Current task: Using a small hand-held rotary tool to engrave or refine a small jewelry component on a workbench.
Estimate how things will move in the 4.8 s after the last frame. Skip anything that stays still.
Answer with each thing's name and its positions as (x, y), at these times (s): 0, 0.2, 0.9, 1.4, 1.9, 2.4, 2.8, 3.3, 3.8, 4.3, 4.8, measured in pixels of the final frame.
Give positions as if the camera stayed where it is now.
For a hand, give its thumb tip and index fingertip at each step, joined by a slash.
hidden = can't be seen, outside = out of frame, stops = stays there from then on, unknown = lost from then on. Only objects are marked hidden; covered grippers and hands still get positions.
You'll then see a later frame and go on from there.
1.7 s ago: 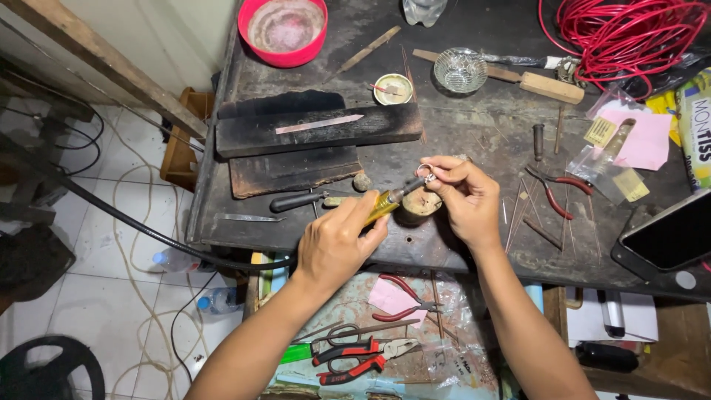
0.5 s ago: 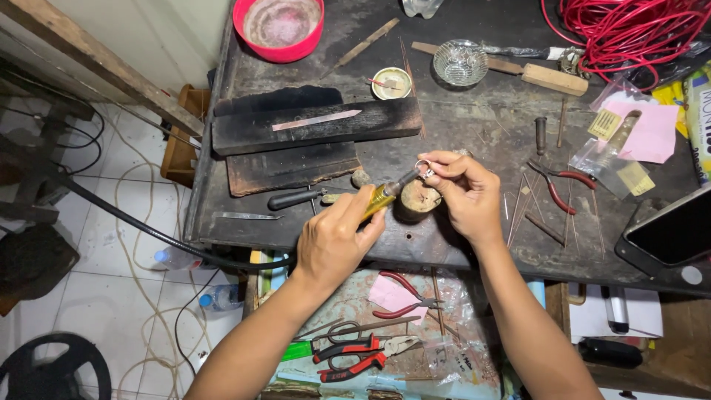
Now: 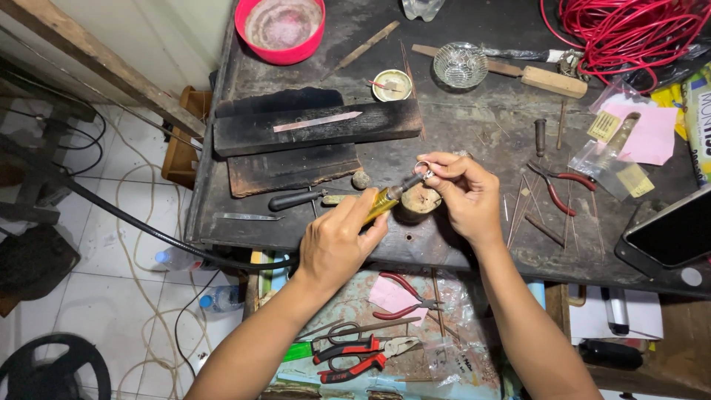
yellow-handled rotary tool: (381, 201) (380, 199) (382, 201) (364, 191) (375, 192) (378, 196) (376, 195) (380, 196) (379, 196) (369, 191) (378, 198)
left hand: (383, 214)/(377, 193) (382, 213)/(376, 192) (384, 212)/(377, 193) (368, 202)/(357, 182) (376, 208)/(368, 189) (376, 213)/(371, 189) (375, 211)/(370, 187) (377, 211)/(372, 189) (378, 211)/(372, 189) (369, 205)/(363, 184) (380, 211)/(374, 189)
right hand: (424, 176)/(430, 175) (426, 175)/(432, 174) (426, 173)/(430, 171) (430, 170)/(433, 157) (427, 172)/(435, 152) (424, 174)/(434, 157) (424, 174)/(430, 158) (425, 174)/(431, 157) stops

